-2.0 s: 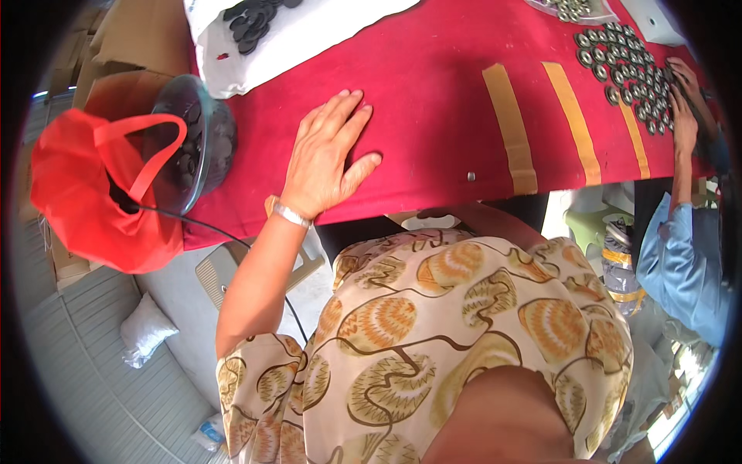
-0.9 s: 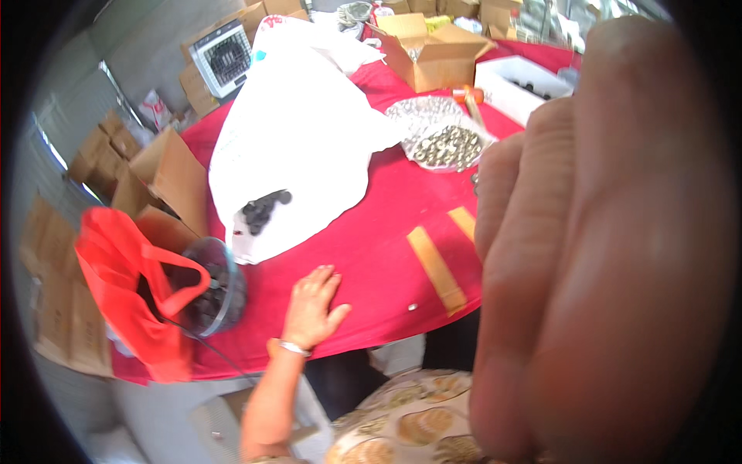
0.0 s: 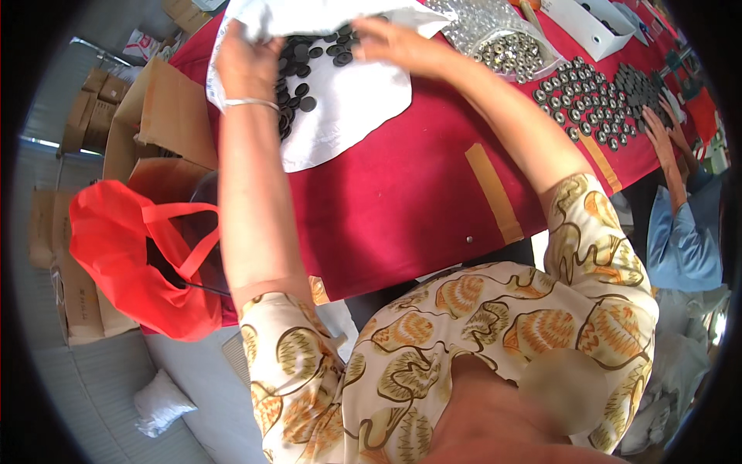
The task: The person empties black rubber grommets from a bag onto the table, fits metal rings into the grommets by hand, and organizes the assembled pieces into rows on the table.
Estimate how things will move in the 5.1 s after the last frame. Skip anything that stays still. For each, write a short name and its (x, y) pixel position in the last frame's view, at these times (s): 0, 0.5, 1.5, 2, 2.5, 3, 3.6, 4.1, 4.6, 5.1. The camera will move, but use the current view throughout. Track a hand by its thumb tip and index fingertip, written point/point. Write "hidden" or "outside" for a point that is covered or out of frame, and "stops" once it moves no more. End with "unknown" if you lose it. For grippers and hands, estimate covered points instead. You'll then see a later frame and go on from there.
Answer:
white woven sack: (330, 81) (276, 29) (299, 96) (314, 70) stops
pile of black rubber grommets: (304, 64) (312, 55) (337, 106) (386, 130) (411, 139) (402, 142) (389, 133) stops
left hand: (232, 19)/(248, 10) (136, 10)/outside (238, 64)/(241, 57) (367, 140)/(337, 115) (380, 186)/(359, 159) (387, 206)/(376, 172) (485, 152)/(486, 61) (535, 68)/outside (401, 99)/(383, 8) (478, 174)/(482, 154)
right hand: (359, 56)/(349, 28) (333, 40)/(329, 30) (315, 100)/(310, 82) (380, 132)/(367, 103) (457, 156)/(450, 127) (476, 158)/(470, 133) (430, 154)/(419, 128) (449, 108)/(440, 83) (436, 105)/(424, 87) (513, 157)/(512, 138)

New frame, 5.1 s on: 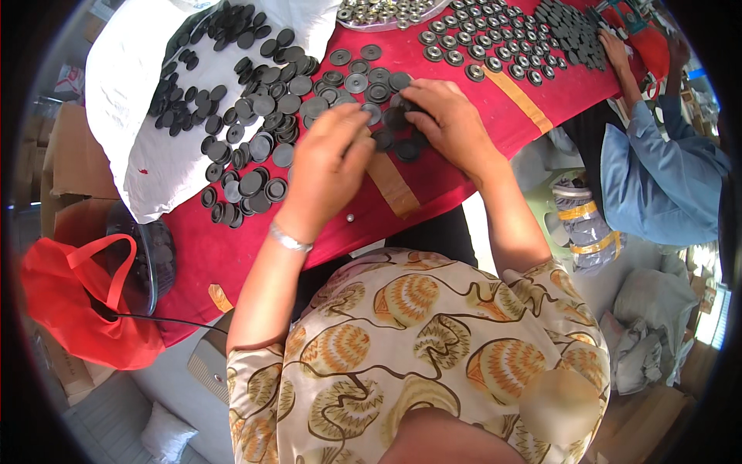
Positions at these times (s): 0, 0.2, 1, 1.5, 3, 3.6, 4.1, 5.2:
handful of black rubber grommets: hidden hidden (348, 74) (344, 72) (417, 111) (416, 98) hidden (232, 209)
left hand: (366, 140)/(366, 115) (382, 149)/(385, 123) (346, 78)/(349, 73) (347, 73)/(343, 61) (415, 116)/(418, 94) (425, 100)/(419, 97) (438, 126)/(441, 96) (220, 189)/(224, 170)
right hand: (419, 113)/(415, 91) (430, 100)/(426, 81) (433, 67)/(428, 56) (431, 91)/(431, 78) (445, 138)/(436, 97) (453, 108)/(446, 83) (458, 99)/(459, 83) (405, 118)/(404, 103)

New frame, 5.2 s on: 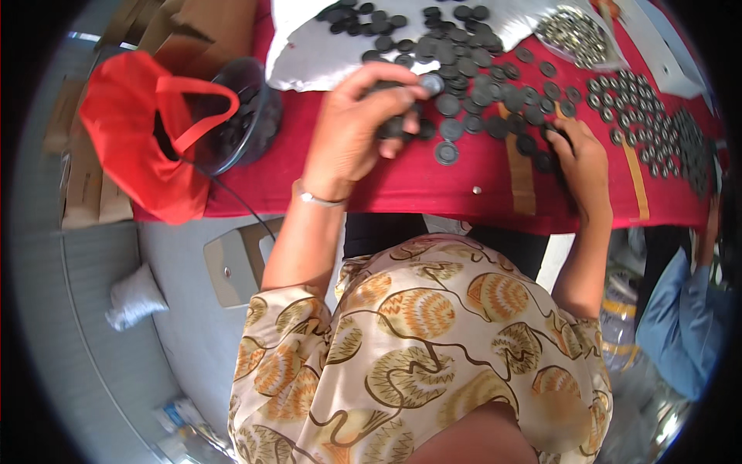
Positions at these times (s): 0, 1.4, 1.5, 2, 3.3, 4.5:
handful of black rubber grommets: hidden hidden hidden (482, 120) (501, 131) (482, 104)
left hand: (399, 92)/(410, 79) (521, 149)/(527, 145) (508, 134)/(515, 127) (502, 121)/(509, 124) (507, 104)/(517, 115) (473, 78)/(494, 82)
right hand: (554, 136)/(558, 124) (566, 171)/(575, 149) (562, 178)/(571, 157) (544, 134)/(549, 118) (526, 123)/(531, 104) (565, 147)/(567, 132)

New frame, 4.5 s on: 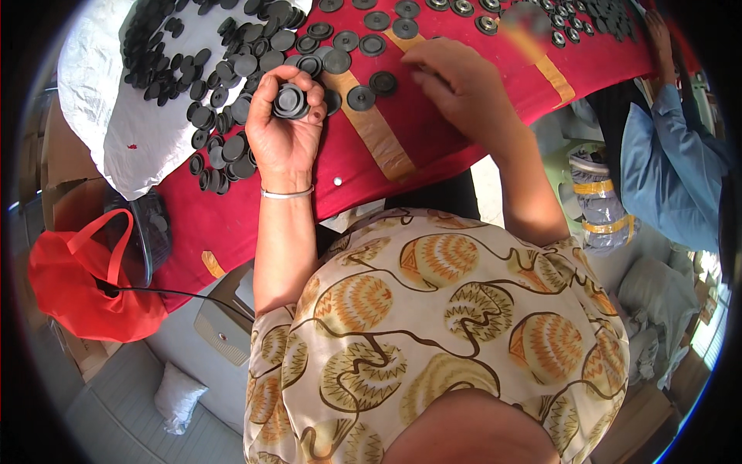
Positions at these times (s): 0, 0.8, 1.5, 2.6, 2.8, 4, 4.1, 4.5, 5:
handful of black rubber grommets: (290, 101) (322, 124) (141, 228) hidden hidden hidden hidden hidden hidden
handful of black rubber grommets: hidden hidden hidden hidden (280, 96) (280, 103) (270, 108) (261, 117) (301, 108)
left hand: (266, 83)/(290, 69) (303, 90)/(329, 82) (117, 227)/(129, 214) (272, 92)/(265, 79) (288, 96)/(282, 84) (256, 62)/(293, 66) (239, 71)/(285, 70) (242, 89)/(270, 78) (297, 76)/(307, 74)
right hand: (416, 79)/(409, 62) (373, 60)/(368, 36) (346, 54)/(325, 30) (337, 50)/(323, 36) (323, 82)/(310, 67) (294, 83)/(277, 75) (296, 71)/(281, 62) (317, 63)/(315, 55) (324, 41)/(319, 41)

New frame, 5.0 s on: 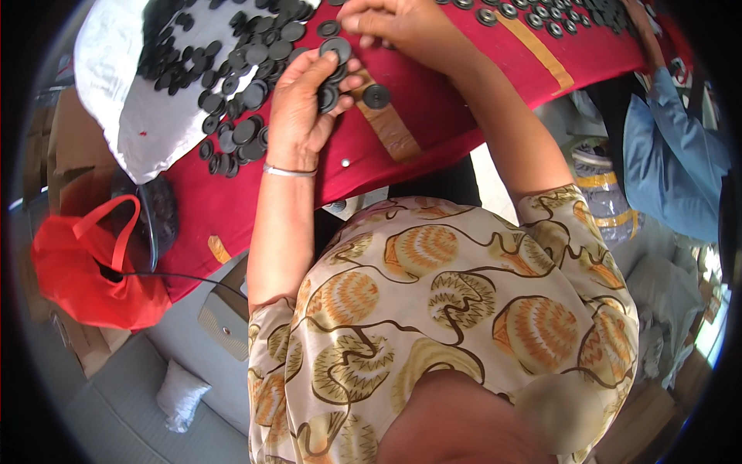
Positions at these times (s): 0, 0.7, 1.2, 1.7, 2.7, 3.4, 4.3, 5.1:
handful of black rubber grommets: (329, 84) (246, 133) (291, 110) (112, 230) hidden hidden hidden hidden
handful of black rubber grommets: hidden hidden hidden hidden hidden (272, 48) (299, 42) (292, 58)
left hand: (327, 52)/(336, 53) (243, 96)/(252, 94) (263, 69)/(294, 64) (115, 225)/(111, 225) (306, 54)/(296, 40) (239, 56)/(271, 25) (280, 42)/(298, 25) (324, 54)/(309, 41)
right hand: (355, 21)/(349, 22) (391, 24)/(392, 20) (303, 59)/(289, 42) (341, 21)/(331, 20) (380, 7)/outside (340, 30)/(332, 18) (363, 2)/outside outside

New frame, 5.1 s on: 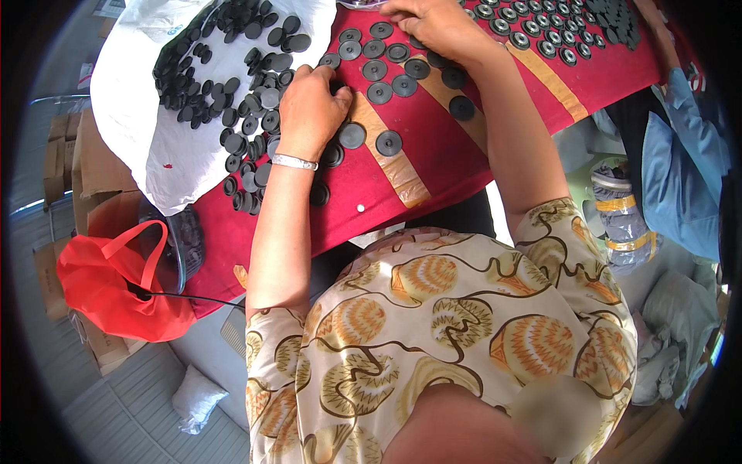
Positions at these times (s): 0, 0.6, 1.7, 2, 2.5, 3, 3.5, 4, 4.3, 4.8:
handful of black rubber grommets: (313, 98) (309, 112) (309, 135) (308, 133) (334, 130) (324, 122) (314, 114) (152, 235) hidden hidden
left hand: (344, 90)/(330, 76) (265, 86)/(312, 83) (299, 110)/(311, 101) (298, 110)/(310, 101) (321, 105)/(335, 98) (328, 69)/(330, 63) (303, 90)/(314, 78) (142, 231)/(143, 225) (154, 226)/(152, 221) (166, 220)/(158, 214)
right hand: (399, 29)/(385, 17) (341, 75)/(331, 64) (373, 89)/(362, 71) (365, 91)/(360, 79) (372, 80)/(360, 73) (380, 67)/(374, 60) (353, 84)/(339, 68) (404, 65)/(397, 56) (418, 59)/(413, 49) (410, 79)/(404, 63)

